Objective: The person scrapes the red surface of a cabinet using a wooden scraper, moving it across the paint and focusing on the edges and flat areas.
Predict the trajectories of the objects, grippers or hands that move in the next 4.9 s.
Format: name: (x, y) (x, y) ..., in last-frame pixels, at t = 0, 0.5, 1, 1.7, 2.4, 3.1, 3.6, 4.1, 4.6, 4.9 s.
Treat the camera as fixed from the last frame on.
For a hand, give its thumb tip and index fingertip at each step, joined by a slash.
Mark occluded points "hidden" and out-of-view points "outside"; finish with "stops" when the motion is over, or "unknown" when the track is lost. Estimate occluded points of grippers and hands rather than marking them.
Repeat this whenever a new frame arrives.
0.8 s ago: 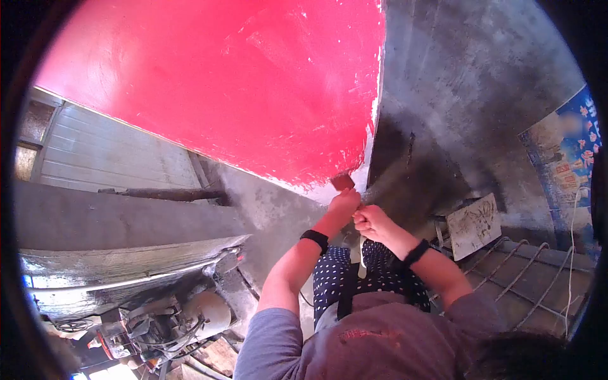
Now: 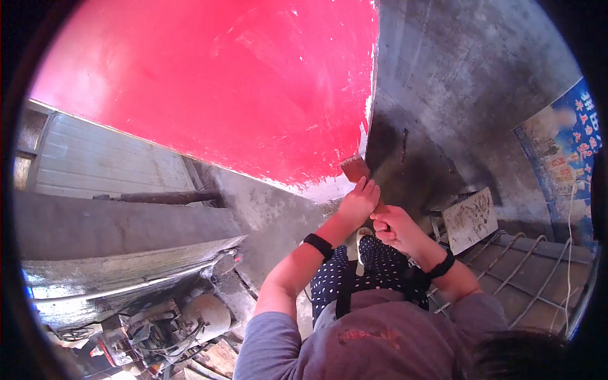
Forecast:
flat scraper with wooden handle: (359, 175) (363, 170) (367, 173) (409, 163) (368, 130) (367, 149) (358, 151) (366, 153) (357, 161) (372, 156)
left hand: (372, 201)/(375, 190) (376, 201)/(380, 188) (378, 205)/(382, 190) (398, 155)/(406, 149) (412, 155)/(408, 142) (427, 174)/(429, 153) (403, 163)/(401, 145) (406, 173)/(405, 156) (394, 174)/(394, 157) (405, 189)/(410, 171)
right hand: (375, 216)/(380, 217) (385, 216)/(387, 217) (389, 215)/(386, 216) (473, 225)/(442, 195) (448, 201)/(440, 212) (452, 237)/(445, 234) (408, 174)/(409, 185) (412, 203)/(414, 209) (392, 181)/(393, 190) (407, 232)/(411, 232)

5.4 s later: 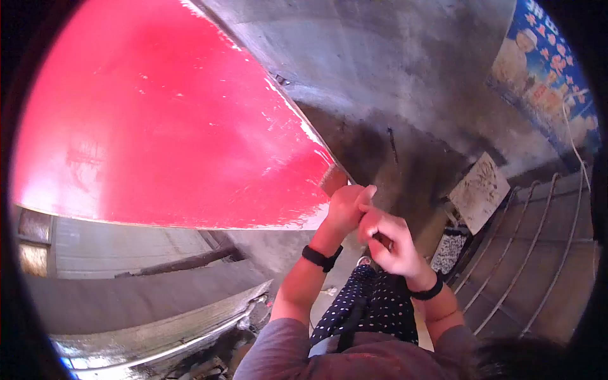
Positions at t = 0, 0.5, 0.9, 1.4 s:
flat scraper with wooden handle: (337, 184) (337, 182) (325, 186) (324, 191)
left hand: (373, 207)/(374, 188) (359, 203)/(359, 189) (348, 216)/(346, 201) (340, 219)/(342, 213)
right hand: (375, 240)/(373, 239) (355, 231)/(352, 242) (334, 257)/(334, 265) (329, 263)/(329, 270)

